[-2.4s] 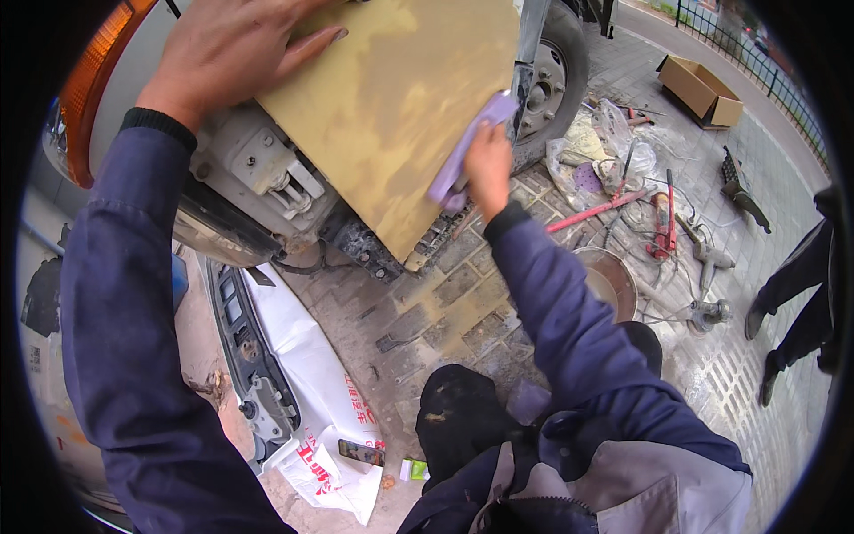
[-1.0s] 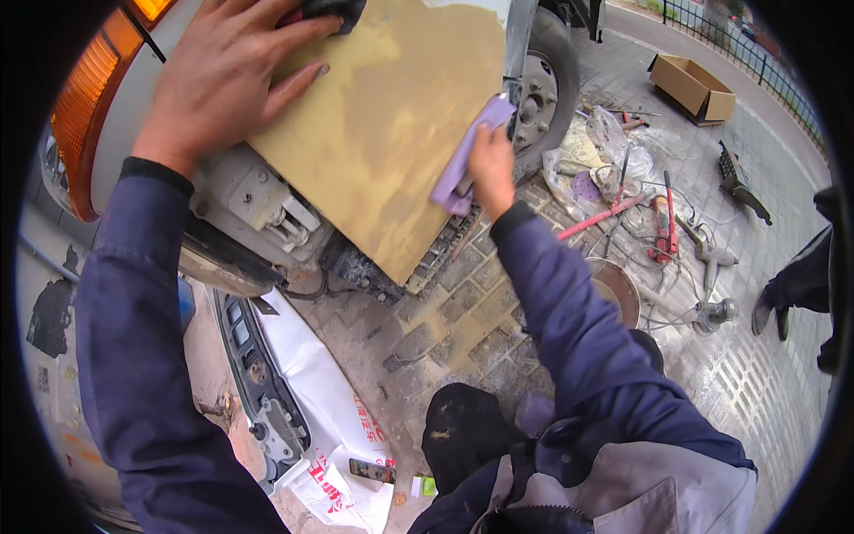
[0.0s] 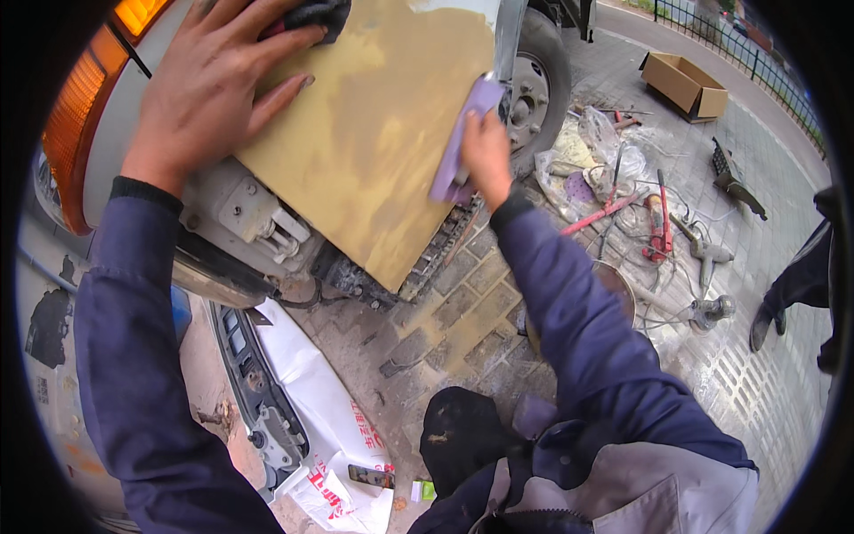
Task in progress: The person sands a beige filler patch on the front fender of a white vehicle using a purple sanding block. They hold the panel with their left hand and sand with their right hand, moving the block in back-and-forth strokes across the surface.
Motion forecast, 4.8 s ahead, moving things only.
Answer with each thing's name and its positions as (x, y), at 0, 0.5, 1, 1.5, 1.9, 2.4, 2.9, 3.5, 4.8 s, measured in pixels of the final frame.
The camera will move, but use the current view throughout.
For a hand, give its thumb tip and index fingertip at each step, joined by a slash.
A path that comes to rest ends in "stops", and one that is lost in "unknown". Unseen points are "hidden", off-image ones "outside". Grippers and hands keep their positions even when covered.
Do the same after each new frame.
purple sanding block: (463, 139) (458, 147) (442, 168) (439, 185) (457, 177) (463, 188) (462, 180) (458, 119) (461, 178)
dark gray rag: (318, 17) (315, 20) (313, 14) (305, 6) stops
left hand: (285, 75)/(302, 35) (285, 75)/(304, 36) (284, 81)/(301, 38) (277, 84)/(295, 42) (280, 78)/(297, 34) (272, 85)/(284, 42) (276, 76)/(297, 37) (287, 75)/(306, 30) (272, 79)/(293, 33)
right hand: (460, 123)/(468, 126) (451, 134)/(463, 128) (450, 141)/(463, 133) (453, 144)/(463, 139) (467, 143)/(470, 143) (470, 137)/(476, 136) (471, 135)/(476, 142) (470, 106)/(477, 110) (473, 154)/(462, 163)

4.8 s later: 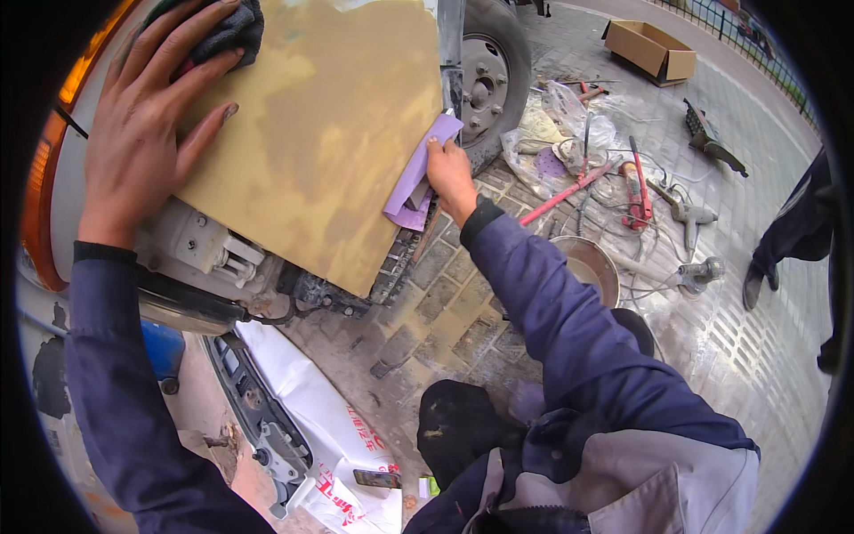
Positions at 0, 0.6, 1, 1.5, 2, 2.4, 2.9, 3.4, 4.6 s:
purple sanding block: (420, 171) (398, 235) (530, 190) (601, 198) (599, 216) (585, 225) (585, 232) (543, 246) (546, 247)
dark gray rag: (224, 32) (211, 21) (332, 52) (434, 167) (545, 261) (540, 288) (550, 297) (544, 299) (557, 303)
left hand: (203, 110)/(216, 60) (221, 93)/(231, 36) (343, 116)/(350, 92) (438, 202)/(436, 198) (538, 267)/(543, 261) (549, 262)/(555, 262) (563, 264)/(558, 248) (552, 262)/(543, 232) (550, 255)/(558, 245)
right hand: (429, 145)/(421, 155) (403, 207)/(410, 202) (546, 159)/(553, 151) (626, 172)/(640, 128) (608, 191)/(611, 142) (587, 204)/(587, 164) (575, 224)/(571, 170) (550, 230)/(539, 215) (547, 235)/(530, 211)

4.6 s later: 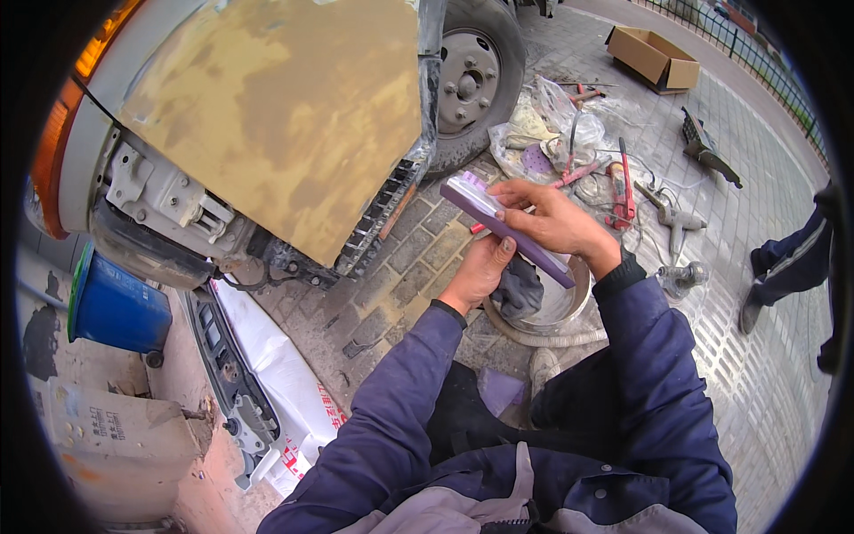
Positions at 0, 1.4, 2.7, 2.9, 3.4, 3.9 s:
purple sanding block: (507, 230) (590, 213) (389, 169) (369, 187) (370, 187) (387, 167)
dark gray rag: (518, 287) (534, 323) outside stops
left hand: (510, 237)/(524, 231) (528, 326)/(528, 313) outside outside stops
right hand: (507, 216)/(493, 193) (580, 186)/(596, 166) (387, 153)/(412, 151) (380, 156)/(407, 156) (383, 154)/(407, 156) (387, 150)/(409, 152)

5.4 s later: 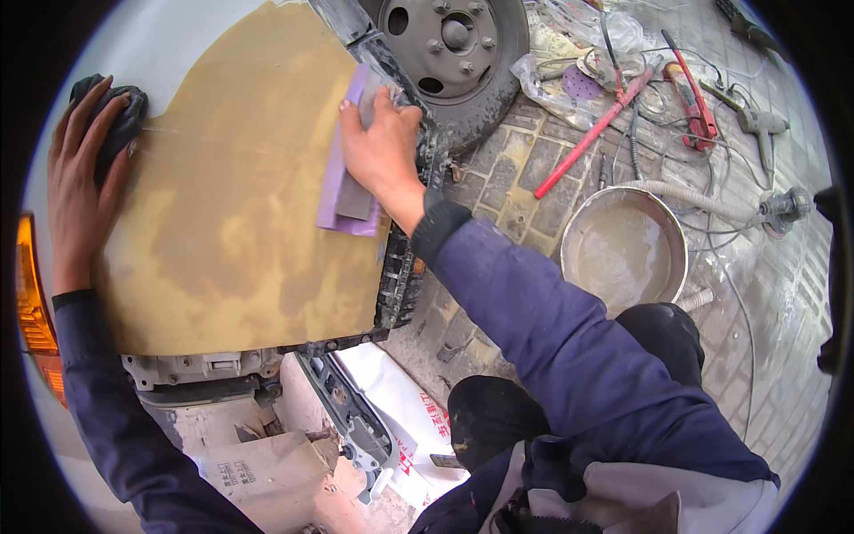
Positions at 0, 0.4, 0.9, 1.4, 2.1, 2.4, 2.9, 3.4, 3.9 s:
purple sanding block: (355, 154) (365, 157) (393, 177) (364, 154) (366, 159) (362, 161) (392, 176) (378, 200) (392, 175)
dark gray rag: (113, 117) (114, 118) (121, 104) (172, 35) (177, 32) stops
left hand: (107, 142)/(115, 95) (108, 143)/(116, 95) (120, 116)/(130, 75) (180, 46)/(188, 13) stops
right hand: (362, 121)/(393, 102) (365, 124)/(402, 107) (383, 130)/(418, 123) (365, 125)/(395, 106) (372, 127)/(404, 112) (371, 127)/(400, 110) (384, 131)/(416, 126) (378, 157)/(414, 138) (383, 153)/(419, 133)

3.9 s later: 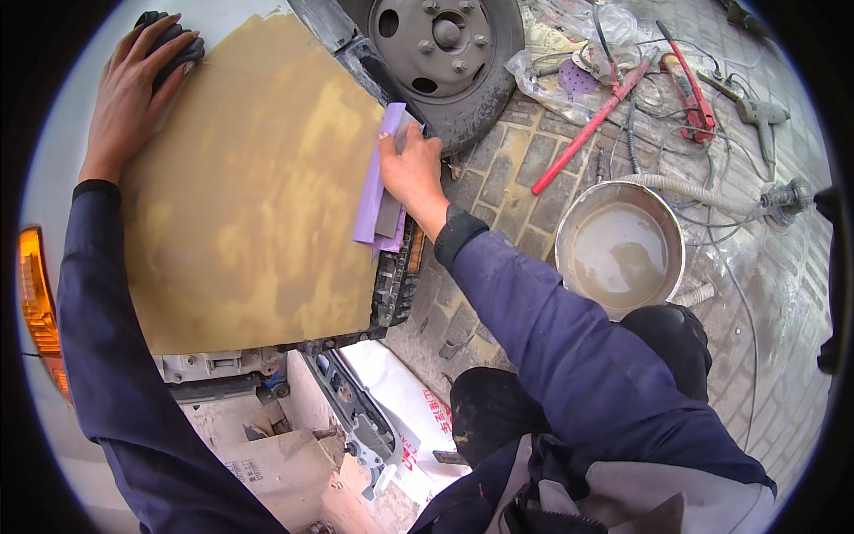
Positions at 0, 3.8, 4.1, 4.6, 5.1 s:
purple sanding block: (386, 176) (381, 228) (373, 279) (377, 238) (380, 236)
dark gray rag: (171, 47) hidden hidden (122, 179) (122, 177)
right hand: (376, 155)/(411, 134) (375, 216)/(401, 202) (373, 244)/(395, 224) (375, 213)/(394, 213) (374, 231)/(402, 213)

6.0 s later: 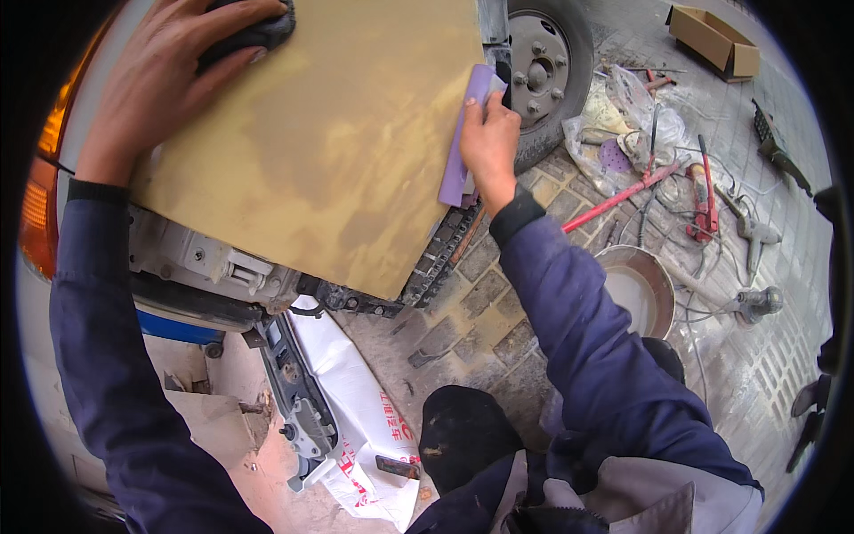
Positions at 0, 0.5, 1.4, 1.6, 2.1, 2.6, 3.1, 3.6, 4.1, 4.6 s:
purple sanding block: (468, 135) (453, 91) (428, 62) (368, 160) (373, 112) (412, 74) (413, 43) (363, 72) (339, 150) (351, 132)
dark gray rag: (254, 25) (258, 17) (190, 62) (191, 60) (190, 62) (194, 58) (192, 56) stops
left hand: (244, 58)/(264, 13) (242, 38)/(255, 14) (199, 107)/(201, 69) (196, 111)/(198, 76) (196, 103)/(197, 75) (196, 99)/(202, 67) (193, 103)/(197, 75) (191, 95)/(195, 74) stops
right hand: (447, 118)/(466, 104) (426, 74)/(453, 55) (396, 66)/(422, 31) (364, 104)/(389, 61) (365, 66)/(393, 32) (401, 46)/(429, 22) (387, 25)/outside (341, 54)/(370, 14) (319, 98)/(343, 40) (329, 88)/(345, 33)

